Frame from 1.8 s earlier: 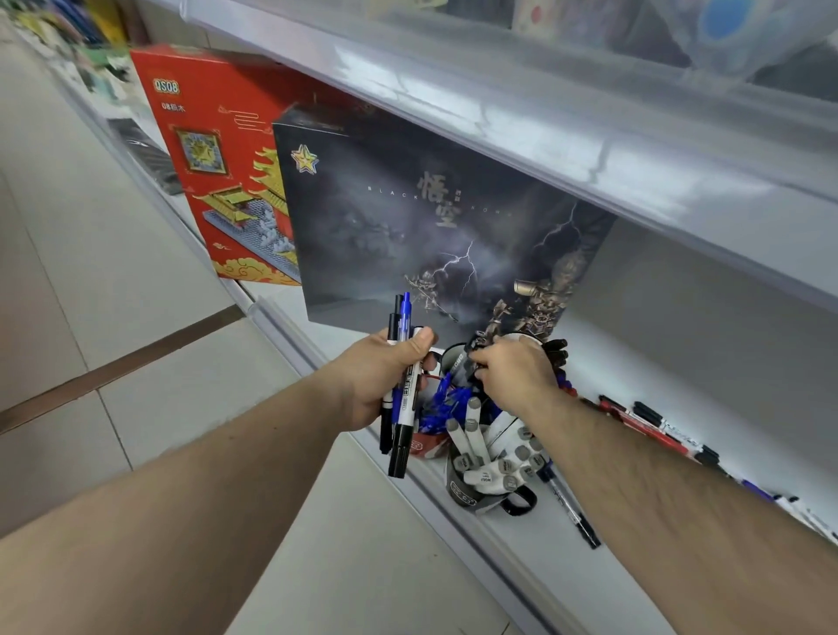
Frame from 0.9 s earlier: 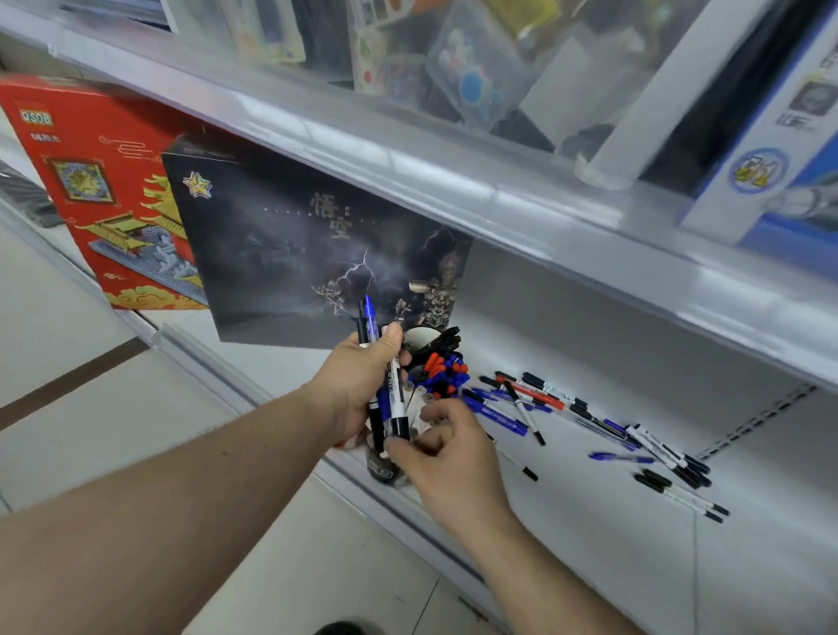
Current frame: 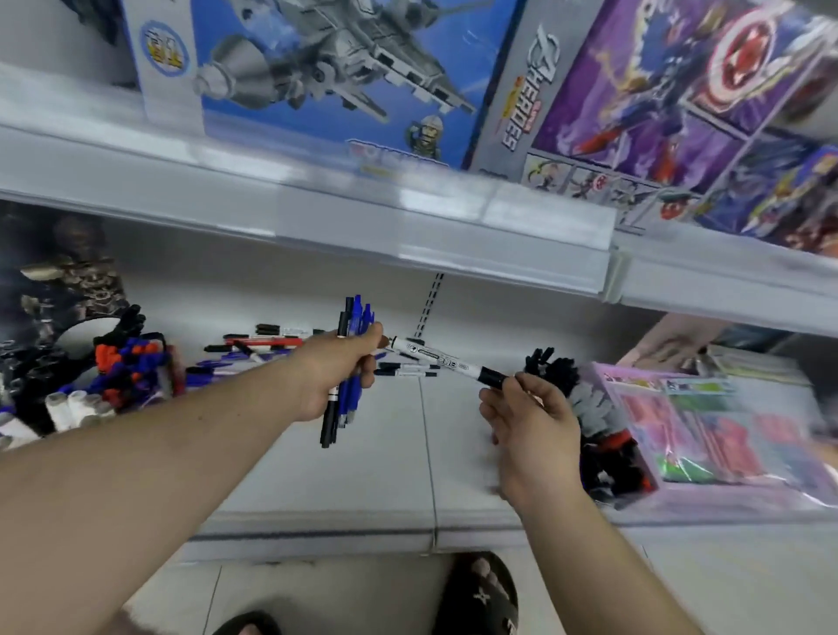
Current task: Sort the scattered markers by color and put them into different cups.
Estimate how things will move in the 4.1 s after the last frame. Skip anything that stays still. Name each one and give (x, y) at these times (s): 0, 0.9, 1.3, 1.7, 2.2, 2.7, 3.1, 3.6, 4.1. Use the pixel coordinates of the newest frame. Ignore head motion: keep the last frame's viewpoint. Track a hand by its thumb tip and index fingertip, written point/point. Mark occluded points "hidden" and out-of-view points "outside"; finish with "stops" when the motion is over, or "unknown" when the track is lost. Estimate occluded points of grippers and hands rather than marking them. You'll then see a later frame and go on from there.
thick white marker with black cap: (452, 364) (658, 446) (631, 467) hidden hidden hidden hidden hidden hidden
bunch of blue ballpoint pens: (355, 363) (490, 420) (473, 428) (469, 425) (477, 440) (459, 424) (394, 448) (324, 456) (143, 382)
bunch of slim black-and-white markers: (335, 380) (471, 424) (454, 432) (450, 430) (458, 441) (429, 426) (360, 441) (343, 409) (325, 362)
left hand: (383, 321)/(385, 350) (530, 396)/(519, 414) (510, 403)/(508, 420) (507, 402)/(506, 419) (528, 428)/(513, 444) (490, 408)/(496, 424) (432, 436)/(429, 442) (349, 454)/(349, 452) (154, 378)/(174, 379)
right hand: (506, 383)/(511, 377) (724, 447)/(723, 431) (664, 455)/(661, 450) (629, 475)/(617, 460) (507, 371)/(512, 377) (503, 393)/(503, 382) (422, 373)/(417, 332) (385, 382)/(370, 386) (360, 379)/(356, 378)

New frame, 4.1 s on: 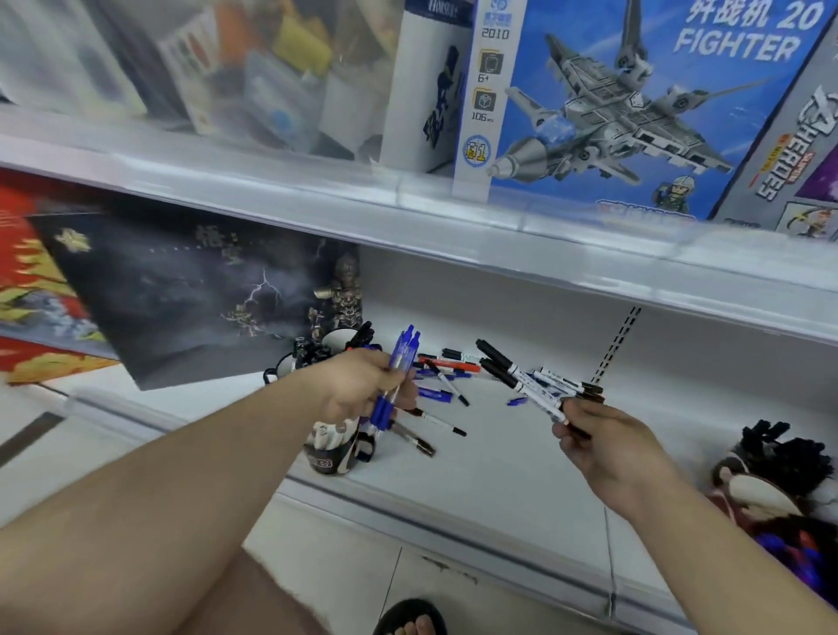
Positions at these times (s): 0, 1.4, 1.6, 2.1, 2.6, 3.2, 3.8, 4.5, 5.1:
bunch of blue ballpoint pens: (394, 377) (265, 390) hidden hidden hidden hidden hidden hidden hidden
bunch of slim black-and-white markers: (529, 386) (446, 394) (439, 397) (445, 394) (470, 389) (512, 412) (674, 435) (784, 446) hidden
left hand: (402, 375)/(413, 379) (258, 385)/(257, 360) (274, 386)/(275, 367) (294, 391)/(298, 384) (352, 351)/(348, 322) (533, 406)/(534, 412) (656, 452)/(649, 429) (650, 453)/(647, 429) (624, 449)/(617, 428)
right hand: (560, 408)/(557, 406) (469, 408)/(467, 407) (467, 411)/(463, 408) (470, 412)/(467, 410) (491, 414)/(487, 412) (552, 453)/(552, 435) (722, 429)/(708, 434) (826, 430)/(812, 439) (721, 427)/(733, 408)

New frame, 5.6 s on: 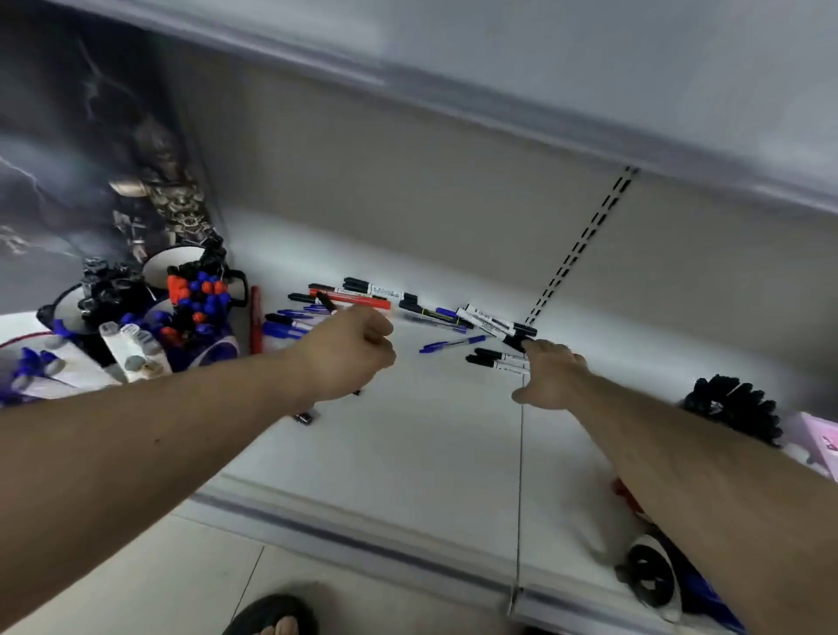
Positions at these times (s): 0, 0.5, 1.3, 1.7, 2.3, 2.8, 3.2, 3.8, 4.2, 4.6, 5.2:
pair of slim black-and-white markers: (508, 363) (508, 363) (486, 392) (461, 464) (340, 504) (382, 473) (346, 449) (359, 465) (354, 462) (353, 450) (303, 411)
pair of thick white markers with black caps: (495, 326) (495, 326) (474, 374) (454, 419) (309, 463) (357, 433) (348, 390) (375, 421) (374, 441) (379, 435) (410, 416)
thick white marker with black cap: hidden hidden hidden hidden hidden (386, 399) (368, 387) (404, 432) (388, 452) (393, 448) (424, 438)
blue ballpoint pen: (453, 344) (453, 344) (438, 364) (437, 383) (272, 390) (301, 400) (310, 427) (327, 436) (338, 442) (338, 434) (329, 423)
blue double-ended marker: (461, 318) (461, 318) (447, 351) (445, 384) (345, 393) stops
black marker with yellow lettering: (429, 313) (429, 313) (419, 330) (428, 324) stops
left hand: (391, 352)/(392, 338) (384, 377)/(386, 359) (366, 420)/(367, 407) (340, 437)/(344, 421) (322, 376)/(346, 414) (324, 385)/(335, 406) (371, 471)/(352, 423) (367, 490)/(366, 466) (339, 500)/(352, 461) (348, 489)/(353, 460) (330, 409)/(309, 422)
right hand: (512, 397)/(524, 344) (496, 387)/(507, 325) (492, 407)/(498, 386) (438, 447)/(435, 435) (310, 493)/(295, 478) (352, 452)/(338, 432) (328, 429)/(311, 428) (356, 404)/(349, 430) (389, 399)/(375, 418) (408, 392)/(391, 408) (442, 369)/(434, 379)

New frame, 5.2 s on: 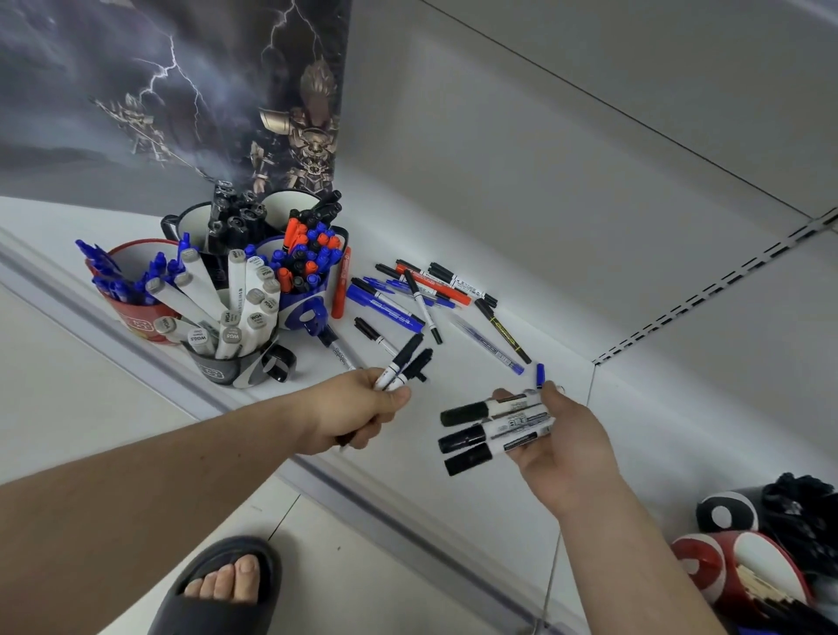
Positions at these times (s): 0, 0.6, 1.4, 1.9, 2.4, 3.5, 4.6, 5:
pair of slim black-and-white markers: (388, 386) (417, 381) (354, 335) (355, 342) (335, 343) (774, 562) (799, 603) (801, 597)
pair of thick white markers with black caps: (494, 423) (439, 424) (403, 353) (398, 356) (380, 358) outside outside hidden
thick white marker with black cap: (499, 448) (452, 455) (430, 356) (425, 359) (403, 353) (831, 604) outside outside
blue ballpoint pen: (419, 407) (421, 394) (365, 337) hidden hidden (788, 589) outside outside
left hand: (411, 391)/(390, 398) (467, 435)/(469, 418) (430, 350)/(420, 335) (426, 355)/(421, 354) (398, 354)/(398, 350) outside outside outside
right hand: (533, 385)/(524, 393) (460, 348)/(430, 370) (493, 350)/(466, 361) (414, 407)/(421, 383) (405, 393)/(392, 380) outside outside outside

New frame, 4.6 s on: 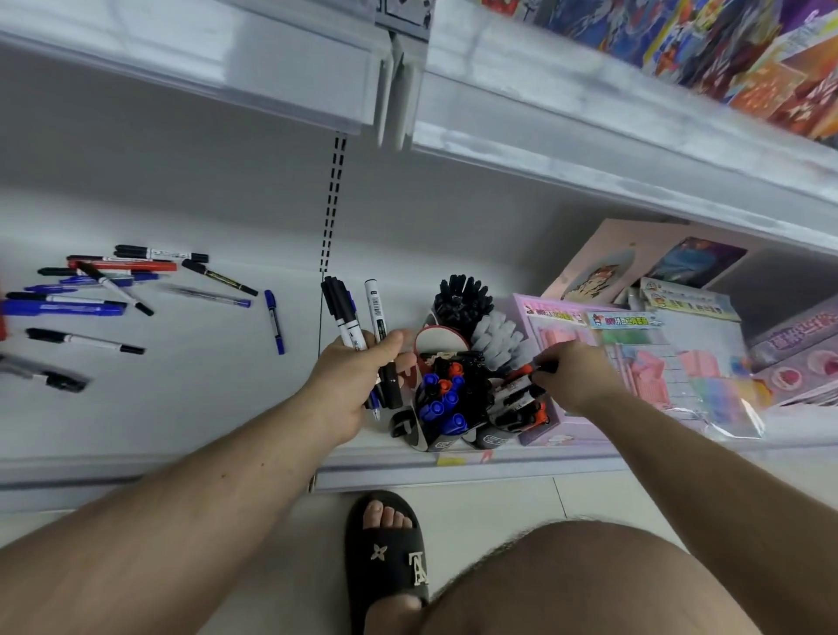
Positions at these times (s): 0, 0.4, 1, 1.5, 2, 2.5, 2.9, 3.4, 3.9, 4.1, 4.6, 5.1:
pair of slim black-and-white markers: (352, 338) (337, 331) (372, 329) (381, 337) (397, 351) (408, 359) (421, 368) (408, 375) (416, 367) (416, 377) (521, 291) (467, 293)
thick white marker with black cap: (382, 343) (369, 339) (408, 335) (496, 315) (535, 374) hidden hidden hidden hidden hidden hidden hidden
blue ballpoint pen: (363, 354) (352, 355) (388, 347) (393, 354) (398, 360) (409, 364) (417, 375) (398, 349) (390, 344) (394, 345) (345, 326) (329, 320)
left hand: (403, 335)/(394, 350) (393, 329)/(390, 346) (427, 321)/(440, 333) (423, 328)/(415, 353) (411, 352)/(423, 350) (422, 367)/(438, 350) (434, 373)/(449, 365) (394, 340)/(411, 352) (422, 359)/(414, 358) (422, 372)/(412, 364) (346, 303)/(369, 311) (330, 301)/(351, 307)
right hand: (537, 371)/(534, 364) (514, 396)/(507, 390) (433, 354)/(438, 367) (551, 322)/(547, 316) (558, 358)/(567, 355) (520, 378)/(507, 381) (441, 323)/(443, 315) (425, 321)/(426, 308) (435, 321)/(432, 319) (434, 324)/(433, 314) (554, 269)/(549, 265) (487, 277)/(480, 277)

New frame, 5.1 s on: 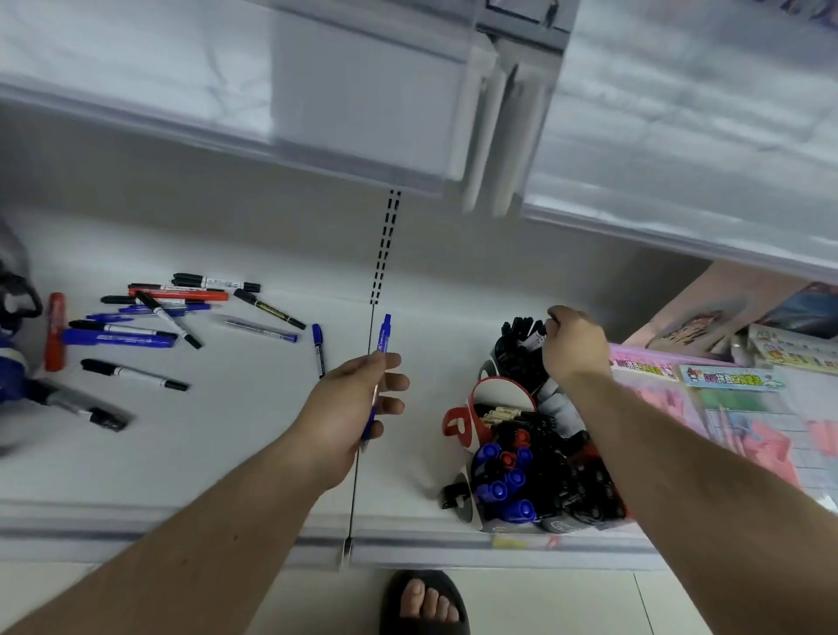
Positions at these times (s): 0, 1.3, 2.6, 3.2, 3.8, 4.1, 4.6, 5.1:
blue ballpoint pen: (376, 377) (391, 397) (99, 347) outside hidden hidden hidden hidden
thick red marker: (55, 331) (55, 331) (55, 331) (55, 331) (55, 331) (55, 331) (65, 343) (187, 365)
slim white marker with black ends: (134, 374) (134, 374) (134, 374) (134, 374) (134, 374) (134, 374) (189, 403) (246, 433)
left hand: (378, 355)/(402, 362) (395, 383)/(414, 388) (126, 306)/(117, 307) outside outside outside outside (14, 349)/(37, 318)
right hand: (561, 325)/(552, 323) (493, 331)/(518, 298) (98, 272)/(68, 248) (62, 338)/(44, 341) (128, 369)/(112, 378) (103, 378)/(105, 378) (44, 368)/(48, 341) (188, 404)/(184, 369)

